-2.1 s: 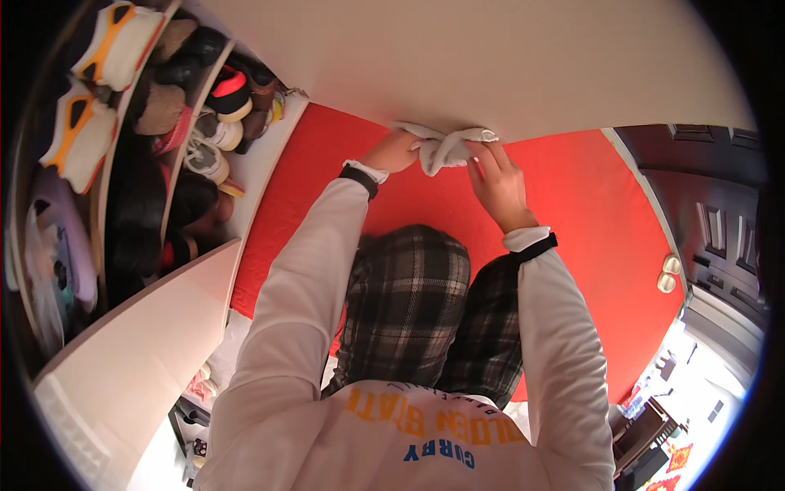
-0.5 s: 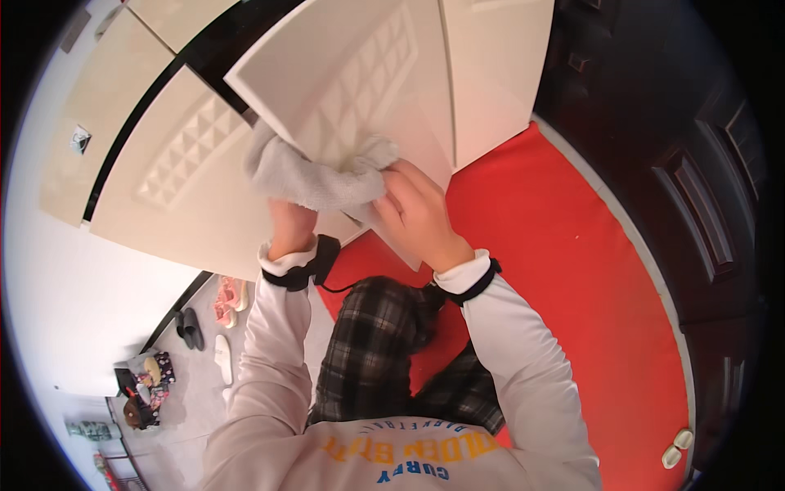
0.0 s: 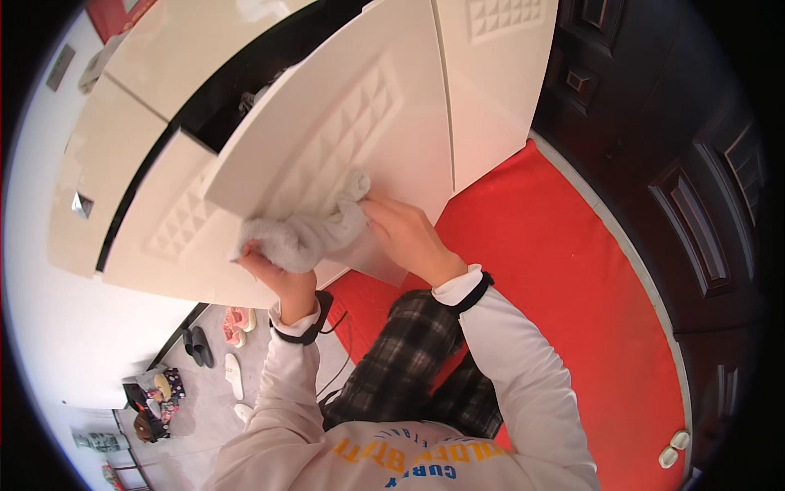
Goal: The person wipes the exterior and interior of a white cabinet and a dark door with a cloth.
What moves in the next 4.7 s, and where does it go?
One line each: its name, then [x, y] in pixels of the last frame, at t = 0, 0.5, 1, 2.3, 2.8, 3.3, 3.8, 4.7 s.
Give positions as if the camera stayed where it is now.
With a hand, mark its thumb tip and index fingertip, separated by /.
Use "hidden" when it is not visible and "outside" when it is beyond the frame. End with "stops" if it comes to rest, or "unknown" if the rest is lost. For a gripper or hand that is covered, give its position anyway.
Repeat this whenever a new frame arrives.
light grey cleaning cloth: [304, 233] [243, 190] [261, 157] [243, 208] [286, 147] [319, 123] [340, 89] [381, 46]
white embossed cabinet door: [350, 153] [365, 118] [371, 102] [376, 109] [378, 87] [379, 103] [364, 124] [357, 100]
left hand: [294, 233]/[255, 232] [229, 201]/[199, 191] [230, 204]/[228, 164] [248, 245]/[234, 227] [274, 184]/[248, 146] [280, 199]/[268, 165] [320, 115]/[303, 87] [350, 95]/[341, 58]
right hand: [377, 217]/[365, 200] [324, 160]/[312, 133] [316, 127]/[307, 103] [273, 188]/[231, 164] [325, 112]/[306, 104] [364, 84]/[348, 66] [365, 74]/[354, 68] [440, 26]/[432, 16]

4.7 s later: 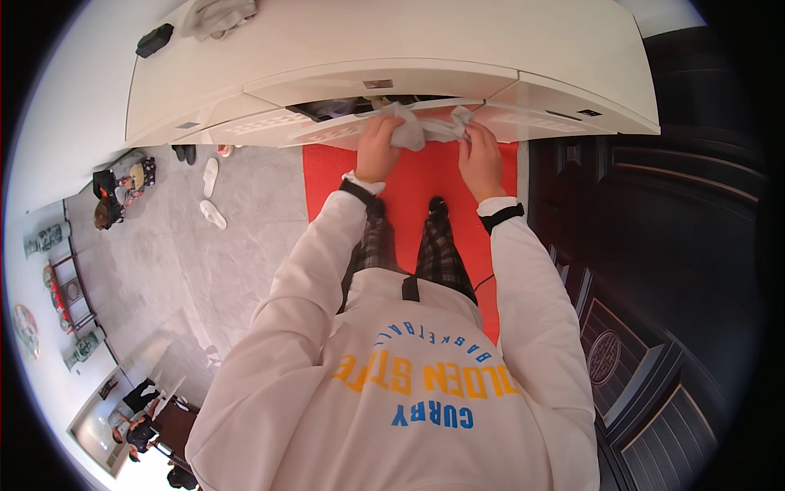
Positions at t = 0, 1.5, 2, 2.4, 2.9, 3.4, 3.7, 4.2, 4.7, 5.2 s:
light grey cleaning cloth: [426, 126] [495, 125] [505, 173] [522, 213] [564, 259] [578, 249] [584, 224] [594, 208] [592, 176] [588, 158]
white embossed cabinet door: [534, 126] [542, 133] [570, 155] [573, 168] [586, 205] [598, 235] [610, 224] [606, 202] [603, 190] [602, 186]
left hand: [391, 140]/[400, 121] [453, 133]/[453, 123] [480, 158]/[485, 150] [516, 177]/[519, 172] [568, 221]/[570, 220] [581, 198]/[584, 194] [577, 177]/[579, 176] [592, 151]/[594, 150] [579, 141]/[578, 135] [575, 149]/[565, 135]
right hand: [464, 138]/[468, 129] [533, 126]/[541, 107] [540, 168]/[547, 151] [548, 224]/[558, 215] [557, 279]/[570, 278] [592, 278]/[600, 276] [587, 267]/[596, 266] [601, 260]/[604, 263] [591, 187]/[606, 190] [592, 162]/[605, 171]

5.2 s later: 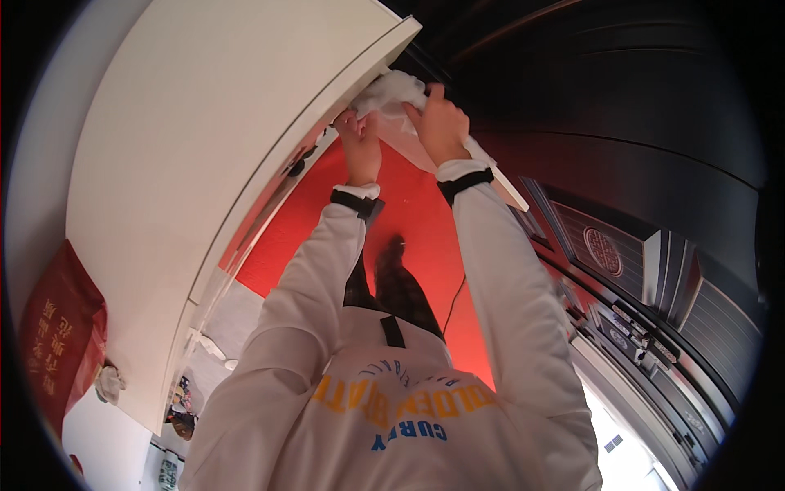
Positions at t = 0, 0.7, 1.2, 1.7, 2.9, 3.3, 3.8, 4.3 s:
light grey cleaning cloth: [399, 104] [469, 174] [457, 159] [439, 158] [470, 158] [433, 163] [458, 165] [485, 168]
white embossed cabinet door: [435, 129] [438, 144] [438, 136] [442, 122] [445, 143] [441, 116] [447, 147] [446, 172]
left hand: [374, 115]/[353, 108] [437, 152]/[428, 140] [404, 134]/[401, 124] [392, 112]/[389, 104] [453, 144]/[462, 131] [413, 150]/[421, 135] [429, 129]/[422, 110] [455, 151]/[464, 141]
right hand: [406, 105]/[430, 94] [481, 205]/[488, 191] [459, 177]/[479, 158] [432, 169]/[437, 153] [486, 172]/[487, 152] [459, 171]/[451, 155] [447, 181]/[471, 174] [497, 179]/[501, 179]

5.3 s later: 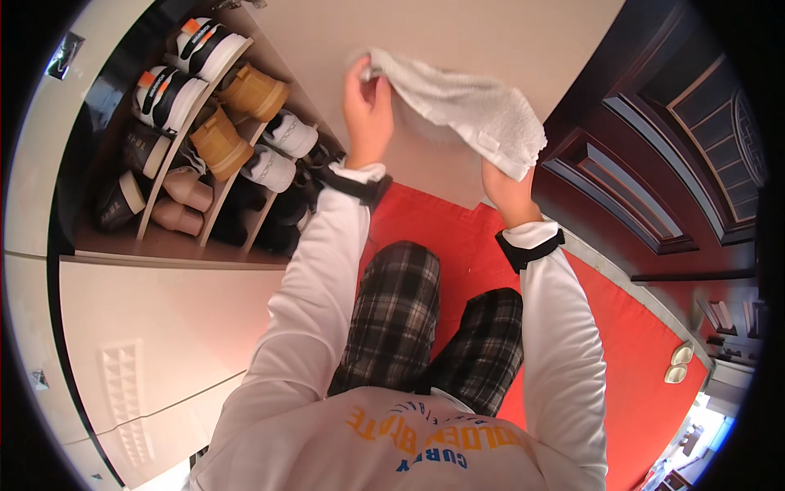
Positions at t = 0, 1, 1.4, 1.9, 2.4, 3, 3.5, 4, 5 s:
light grey cleaning cloth: [464, 108] [419, 162] [398, 110] [429, 176] [405, 146] [457, 191] [399, 167] [434, 181] [516, 50]
white embossed cabinet door: [429, 68] [454, 109] [465, 108] [454, 127] [467, 124] [469, 143] [471, 142] [462, 144] [431, 84]
left hand: [382, 78]/[368, 58] [388, 156]/[370, 143] [332, 102]/[307, 73] [405, 172]/[408, 173] [371, 137]/[348, 116] [425, 188]/[431, 188] [374, 165]/[362, 149] [410, 182]/[410, 177] [363, 31]/[345, 7]
right hand: [480, 137]/[478, 126] [439, 182]/[439, 170] [412, 151]/[413, 137] [450, 196]/[453, 188] [430, 177]/[432, 158] [463, 205]/[465, 194] [425, 192]/[429, 182] [452, 199]/[452, 184] [507, 54]/[532, 2]

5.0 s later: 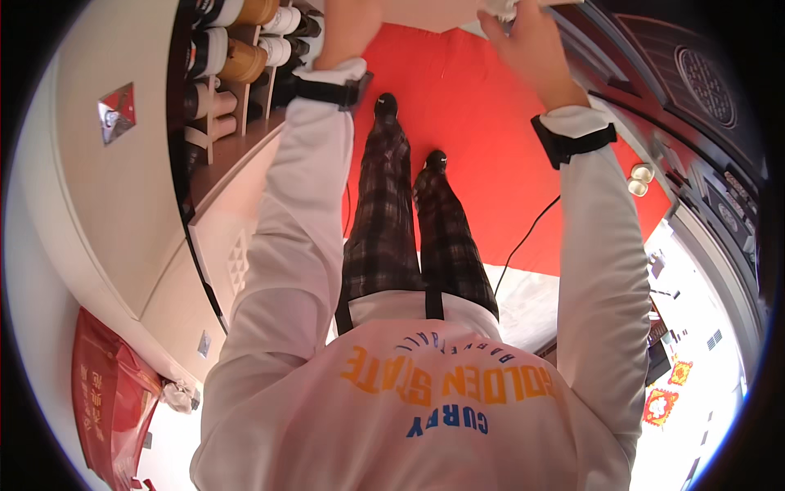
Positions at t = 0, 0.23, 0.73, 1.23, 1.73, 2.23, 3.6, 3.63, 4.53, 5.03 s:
light grey cleaning cloth: [494, 7] outside outside [514, 4] outside [501, 31] [488, 13] [481, 7] outside outside
white embossed cabinet door: [435, 12] outside [427, 1] outside outside [308, 6] outside stops
left hand: outside outside outside [473, 2]/outside [459, 18]/outside [498, 60]/[533, 22] [374, 11]/[361, 8] [367, 10]/[355, 8] outside [302, 11]/[290, 11]
right hand: [490, 17]/outside [479, 7]/outside [486, 4]/outside [520, 23]/[529, 4] [501, 42]/[513, 10] [498, 64]/[502, 44] [538, 22]/[548, 6] [532, 17]/outside outside outside

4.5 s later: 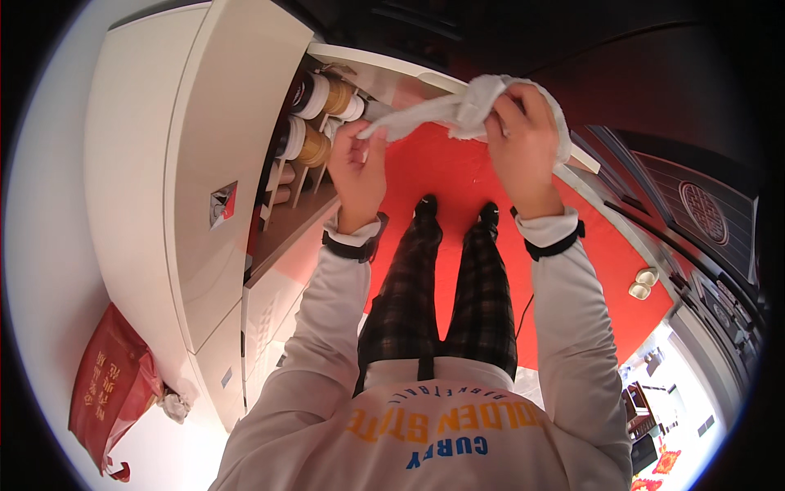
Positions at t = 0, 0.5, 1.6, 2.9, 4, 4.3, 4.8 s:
light grey cleaning cloth: [466, 110] [439, 86] [472, 90] [532, 128] [546, 142] [531, 146] [511, 140]
white embossed cabinet door: [429, 92] [429, 92] [453, 98] [435, 89] [414, 88] [416, 93] [442, 71]
left hand: [376, 129]/[364, 123] [379, 144]/[368, 137] [453, 101]/[441, 62] [495, 148]/[492, 114] [538, 156]/[546, 134] [518, 147]/[528, 142] [486, 134]/[491, 127]
right hand: [491, 114]/[491, 104] [455, 89]/[459, 74] [489, 133]/[496, 82] [561, 160]/[572, 135] [539, 158]/[562, 134] [530, 155]/[554, 134] [527, 153]/[547, 136]

